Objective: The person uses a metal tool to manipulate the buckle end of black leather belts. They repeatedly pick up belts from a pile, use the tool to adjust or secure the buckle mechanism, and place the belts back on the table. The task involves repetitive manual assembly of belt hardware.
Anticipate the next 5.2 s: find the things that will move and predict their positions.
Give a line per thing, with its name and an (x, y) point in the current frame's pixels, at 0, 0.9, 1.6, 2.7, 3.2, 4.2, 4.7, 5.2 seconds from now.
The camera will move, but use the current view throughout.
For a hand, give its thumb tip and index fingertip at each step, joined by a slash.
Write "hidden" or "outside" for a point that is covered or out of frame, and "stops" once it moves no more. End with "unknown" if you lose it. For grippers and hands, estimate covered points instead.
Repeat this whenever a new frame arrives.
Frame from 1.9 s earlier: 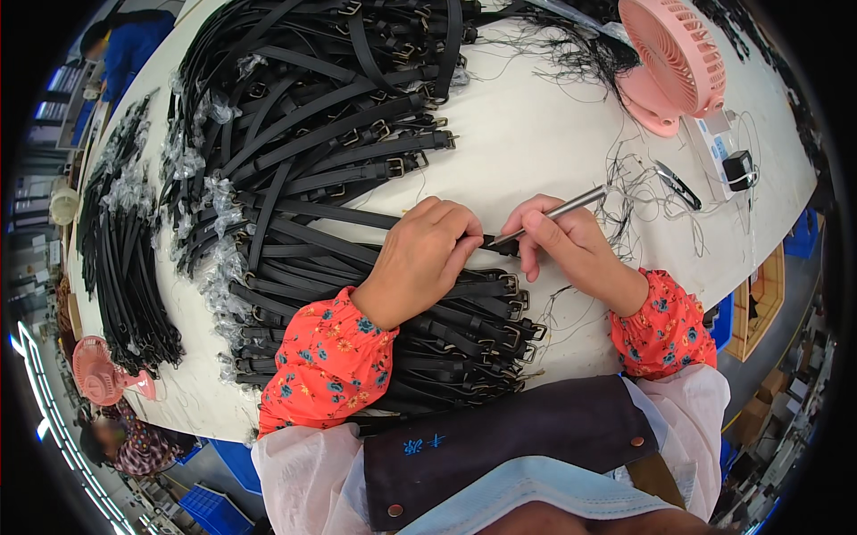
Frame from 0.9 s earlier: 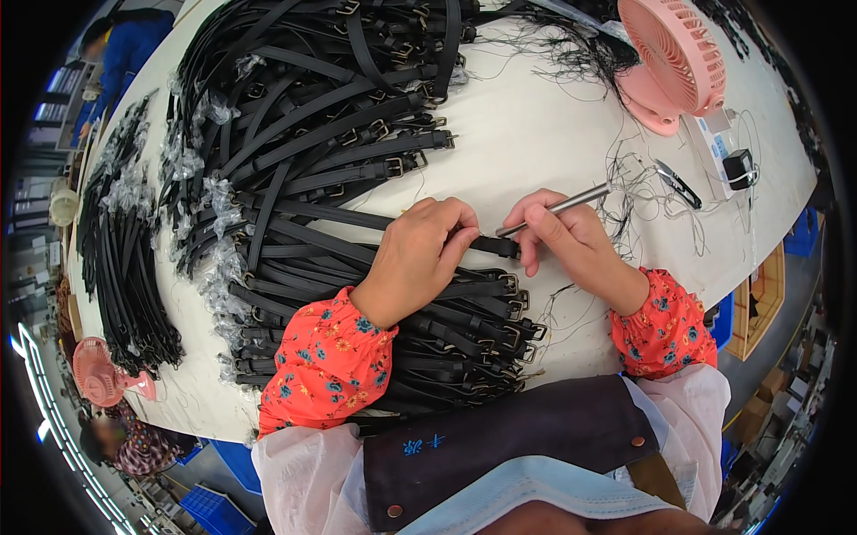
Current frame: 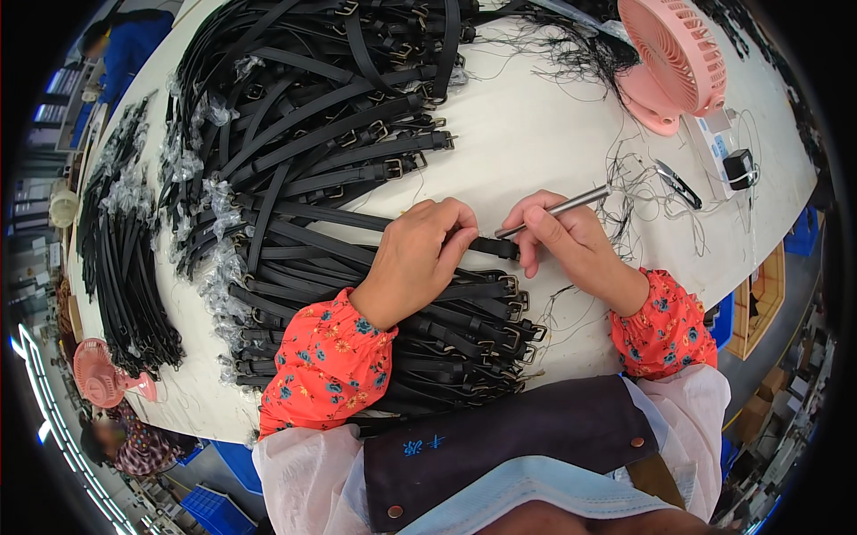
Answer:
silver pen-shaped metal tool: (552, 211) (560, 211) (566, 205) (532, 227) (527, 236) (534, 221) (532, 224) (550, 212)
black leather belt with buckle: (379, 223) (335, 176) (342, 169) stops
black leather belt with buckle: hidden hidden (401, 249) (370, 263) (368, 278) (374, 220) (360, 221) (367, 229)
left hand: (466, 233)/(464, 227) (343, 187)/(333, 169) (284, 202)/(279, 189) (482, 233)/(479, 210) (301, 293)/(289, 290) (450, 303)/(450, 295) (458, 243)/(465, 223) (479, 234)/(483, 226)
right hand: (531, 207)/(511, 238) (541, 206)/(513, 209) (551, 201)/(520, 186) (507, 241)/(502, 215) (506, 248)/(499, 232) (508, 234)/(504, 213) (506, 237)/(503, 214) (526, 207)/(516, 185)

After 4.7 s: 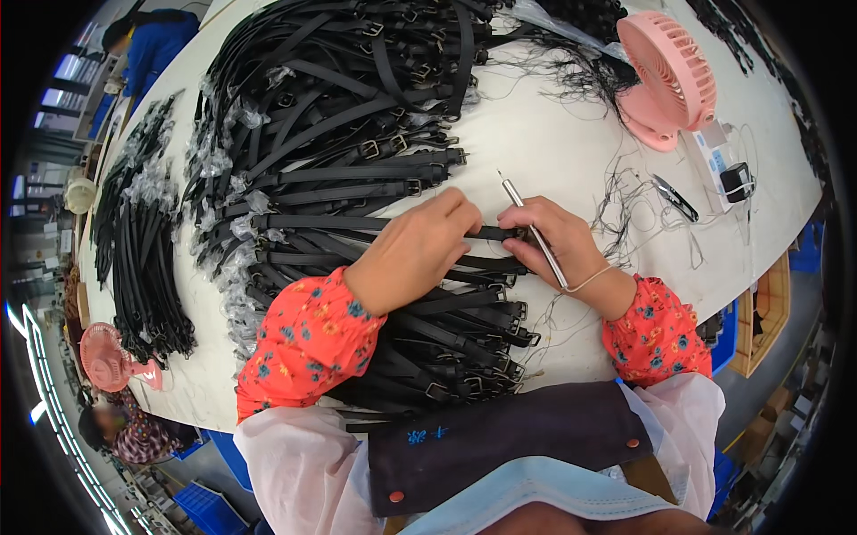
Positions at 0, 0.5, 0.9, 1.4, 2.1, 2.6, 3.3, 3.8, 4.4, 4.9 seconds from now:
silver pen-shaped metal tool: (534, 233) (551, 221) (559, 218) (553, 220) (555, 218) (552, 222) (562, 214) (566, 209) (554, 221) (559, 217)
left hand: (466, 249)/(473, 231) (485, 242)/(489, 234) (478, 231)/(472, 228) unknown
right hand: (511, 245)/(508, 222) (529, 216)/(520, 196) (535, 218)/(516, 233) (529, 222)/(511, 234) (531, 220)/(511, 230) (526, 223)/(510, 235) (535, 215)/(515, 226) (543, 206)/(519, 218) (527, 223)/(509, 233) unknown

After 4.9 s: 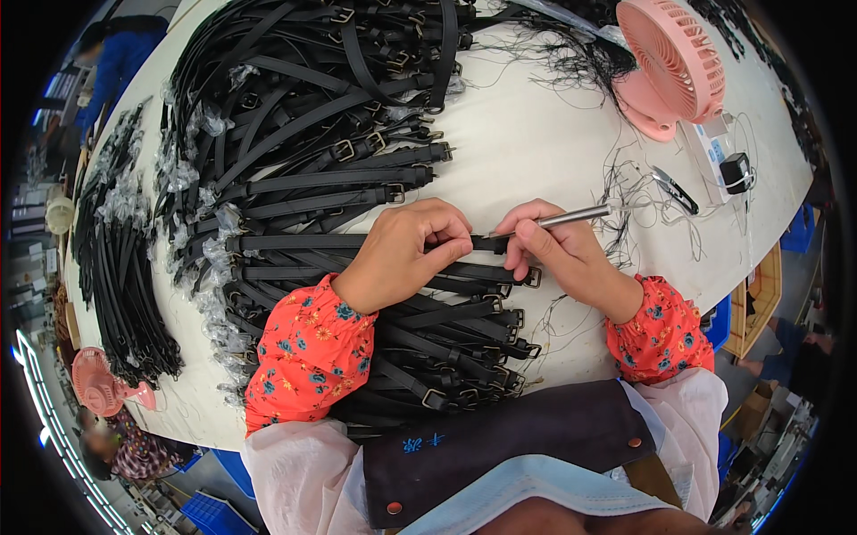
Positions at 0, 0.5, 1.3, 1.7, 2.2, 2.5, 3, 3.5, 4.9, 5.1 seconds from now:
silver pen-shaped metal tool: (557, 216) (563, 212) (574, 204) (562, 210) (558, 212) (555, 215) (554, 216) (556, 217) (564, 221) (549, 241)
black leather belt with buckle: (362, 241) (362, 241) (365, 247) (366, 245) (366, 245) (366, 245) (366, 244) (366, 244) (316, 185) (316, 185)
left hand: (464, 249)/(459, 245) (460, 243)/(459, 229) (474, 249)/(482, 230) (465, 232)/(463, 224) (469, 242)/(464, 233) unknown

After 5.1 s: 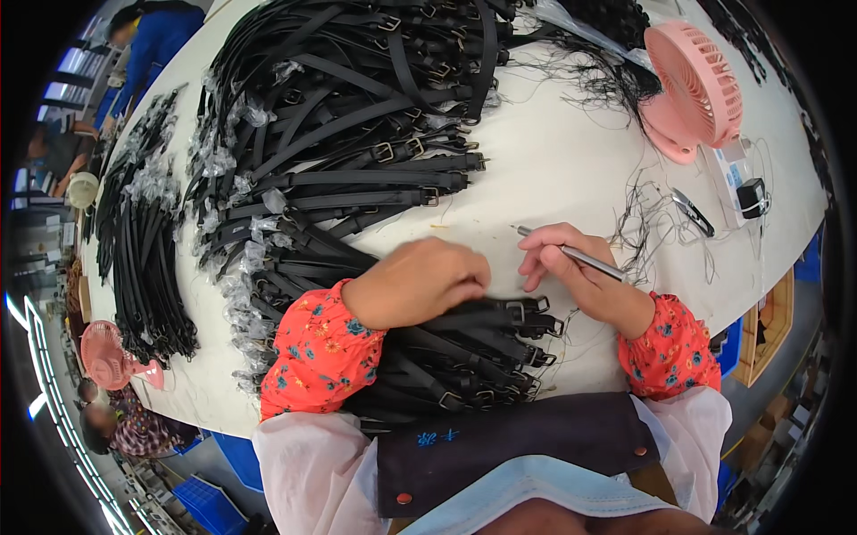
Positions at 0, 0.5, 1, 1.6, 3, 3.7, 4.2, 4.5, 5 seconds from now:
silver pen-shaped metal tool: (572, 253) (581, 246) (598, 227) (594, 227) (585, 228) (596, 213) (591, 208) (602, 204) (586, 217)
black leather belt with buckle: hidden (353, 215) (405, 225) (411, 224) (406, 218) (412, 226) stops
left hand: (471, 292)/(477, 284) (418, 232)/(425, 212) (493, 259)/(505, 226) (513, 261)/(512, 240) (516, 247)/(512, 228) (504, 249)/(509, 223) (500, 252)/(503, 241) (507, 250)/(507, 242) (502, 240)/(500, 236)
right hand: (547, 253)/(523, 248) (560, 244)/(534, 235) (578, 224)/(550, 206) (576, 219)/(552, 207) (562, 222)/(546, 209) (578, 202)/(549, 190) (576, 198)/(547, 223) (593, 191)/(561, 216) (564, 213)/(540, 234)

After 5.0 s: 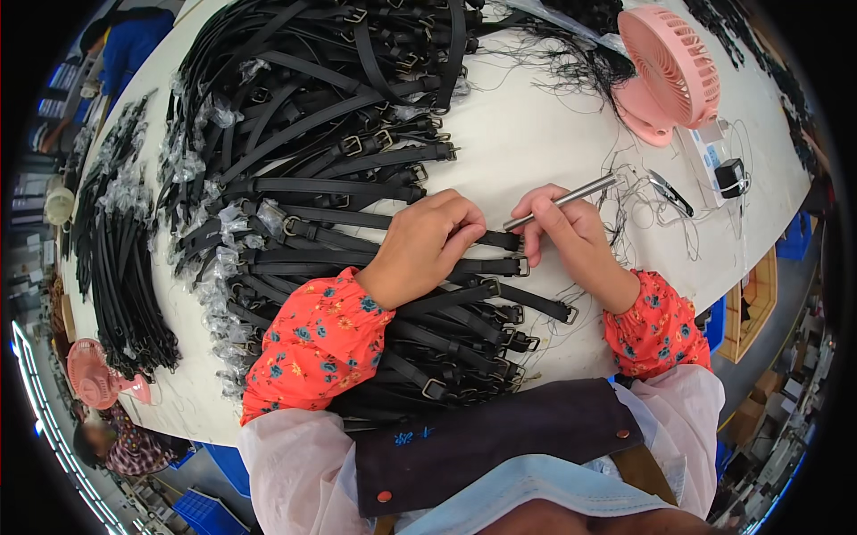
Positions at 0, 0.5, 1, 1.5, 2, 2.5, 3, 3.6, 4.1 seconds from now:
left hand: (476, 229)/(473, 226) (476, 236)/(473, 233) (476, 238)/(473, 235) (477, 238)/(472, 235) (478, 237)/(473, 236) (477, 236)/(470, 235) (470, 248)/(469, 232) (477, 239)/(479, 231) (477, 237)/(475, 232)
right hand: (538, 199)/(515, 222) (532, 202)/(511, 224) (529, 204)/(511, 231) (529, 205)/(511, 232) (528, 204)/(509, 230) (528, 204)/(509, 230) (532, 202)/(509, 226) (531, 204)/(512, 230) (525, 210)/(518, 249)

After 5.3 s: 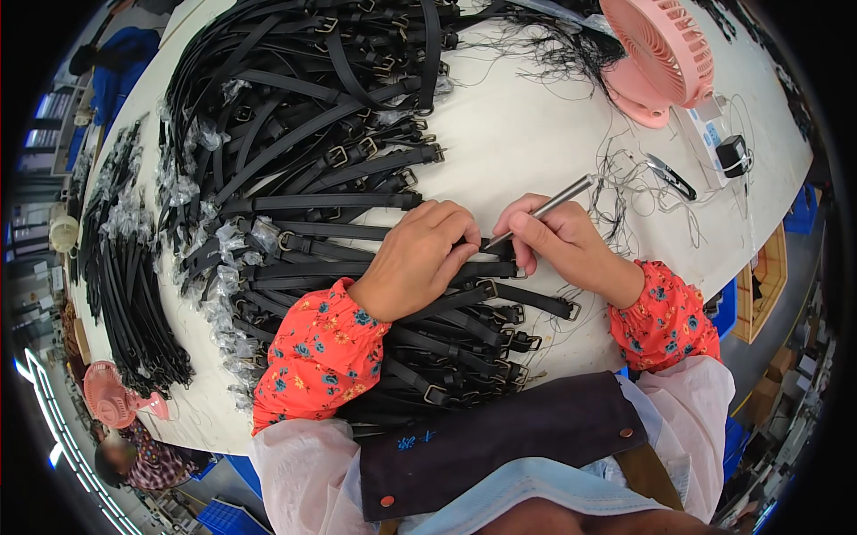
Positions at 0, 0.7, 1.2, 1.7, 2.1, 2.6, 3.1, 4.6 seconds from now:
silver pen-shaped metal tool: (538, 213) (539, 212) (563, 196) (557, 201) (545, 209) (542, 212) (547, 206) (555, 203)
black leather belt with buckle: (379, 234) (380, 234) (377, 226) (377, 232) (377, 231) (378, 231) (378, 232) (324, 204)
left hand: (465, 249)/(469, 241) (463, 247)/(466, 239) (460, 244)/(461, 236) (462, 248)/(466, 241) (465, 242)/(464, 233) (467, 242)/(464, 233) (467, 233)/(470, 225) (460, 304)/(467, 301)
right hand: (513, 218)/(504, 242) (513, 218)/(506, 246) (540, 193)/(511, 203) (533, 200)/(507, 218) (521, 210)/(501, 235) (517, 210)/(501, 239) (522, 204)/(504, 231) (530, 202)/(506, 215)

